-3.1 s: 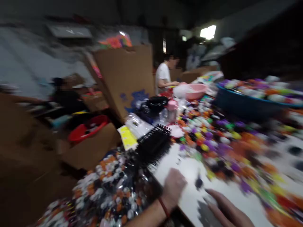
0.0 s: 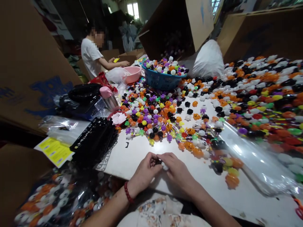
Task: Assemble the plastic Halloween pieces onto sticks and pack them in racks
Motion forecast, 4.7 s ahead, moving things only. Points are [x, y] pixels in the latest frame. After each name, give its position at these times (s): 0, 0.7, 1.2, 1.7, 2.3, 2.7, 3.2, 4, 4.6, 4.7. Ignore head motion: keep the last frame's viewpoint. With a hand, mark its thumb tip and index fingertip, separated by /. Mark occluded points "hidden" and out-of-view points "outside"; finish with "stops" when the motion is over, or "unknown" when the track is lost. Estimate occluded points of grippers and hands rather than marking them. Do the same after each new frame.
white ghost toy on a stick: [165, 166] [183, 163] [186, 164] [191, 172] [207, 161] [203, 166] [208, 166] [212, 165] [204, 156] [207, 156]
black spider toy on a stick: [157, 161] [176, 157] [178, 157] [178, 164] [192, 150] [187, 155] [189, 162] [199, 163] [195, 144] [196, 144]
white Halloween toy on a stick: hidden hidden hidden hidden [183, 135] [184, 149] [189, 156] [197, 166] stops
left hand: [159, 163]/[158, 160] [150, 134]/[148, 135] [169, 123]/[168, 119] [196, 119]/[193, 117] [183, 127]/[183, 133] [181, 139]/[183, 149] [187, 146]/[185, 158] [167, 137]/[165, 132] [186, 122]/[184, 124] [185, 117]/[182, 117]
right hand: [168, 169]/[157, 158] [173, 161]/[172, 153] [179, 163]/[178, 150] [180, 166]/[176, 159] [197, 154]/[193, 144] [194, 161]/[188, 149] [196, 162]/[193, 166] [204, 155]/[199, 148] [199, 148]/[196, 136] [201, 150]/[198, 138]

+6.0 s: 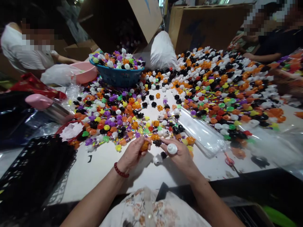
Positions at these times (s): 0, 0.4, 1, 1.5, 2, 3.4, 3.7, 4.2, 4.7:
white ghost toy on a stick: [172, 149] [170, 154] [161, 159] [162, 149] [161, 135] hidden hidden hidden hidden
black spider toy on a stick: [158, 143] [156, 151] [154, 160] [154, 147] hidden hidden hidden hidden hidden
orange pumpkin toy: [144, 146] [148, 153] [150, 162] [149, 146] [154, 136] [153, 135] [153, 135] hidden hidden
small orange plastic toy: hidden hidden hidden hidden [136, 124] [151, 159] hidden hidden hidden
left hand: [144, 136]/[150, 143] [149, 138]/[152, 148] [154, 145]/[153, 156] [145, 134]/[145, 140] [140, 127]/[140, 123] [151, 147]/[149, 156] [136, 125]/[140, 121] [141, 128]/[142, 131] [142, 115]/[145, 111]
right hand: [162, 146]/[159, 140] [160, 153]/[155, 148] [155, 157]/[155, 164] [159, 148]/[154, 144] [158, 140]/[157, 131] [158, 156]/[159, 159] [179, 132]/[178, 127] [151, 134]/[147, 124] [141, 136]/[139, 134]

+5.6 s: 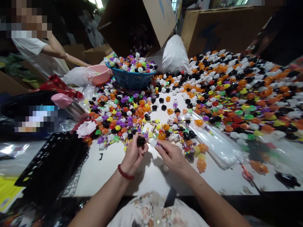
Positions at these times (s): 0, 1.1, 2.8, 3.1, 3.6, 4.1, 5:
black plastic Halloween piece: [141, 141] [151, 147] hidden [155, 149] [153, 149] [155, 151] [156, 154]
small purple and clear stick: [154, 144] [155, 148] [160, 148] [160, 150] [160, 149] [160, 152] [161, 156]
left hand: [139, 131]/[143, 137] [150, 141]/[152, 138] unknown
right hand: [157, 147]/[152, 145] [156, 151]/[155, 156] [163, 151]/[159, 146] [158, 153]/[156, 142] [160, 150]/[157, 148] [160, 153]/[161, 154] [160, 157]/[162, 156]

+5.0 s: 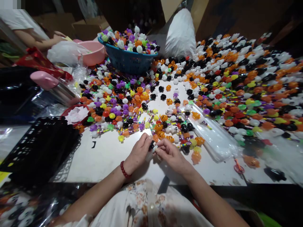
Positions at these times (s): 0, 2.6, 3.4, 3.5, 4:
black plastic Halloween piece: [151, 146] hidden [141, 161] [141, 161] [138, 160]
small purple and clear stick: [156, 148] [146, 157] [148, 161] stops
left hand: [151, 136]/[150, 144] [145, 150]/[142, 155] [137, 139]/[145, 153] [137, 139]/[145, 154] [134, 138]/[143, 155]
right hand: [155, 149]/[157, 148] [147, 162]/[146, 162] [149, 161]/[146, 163] stops

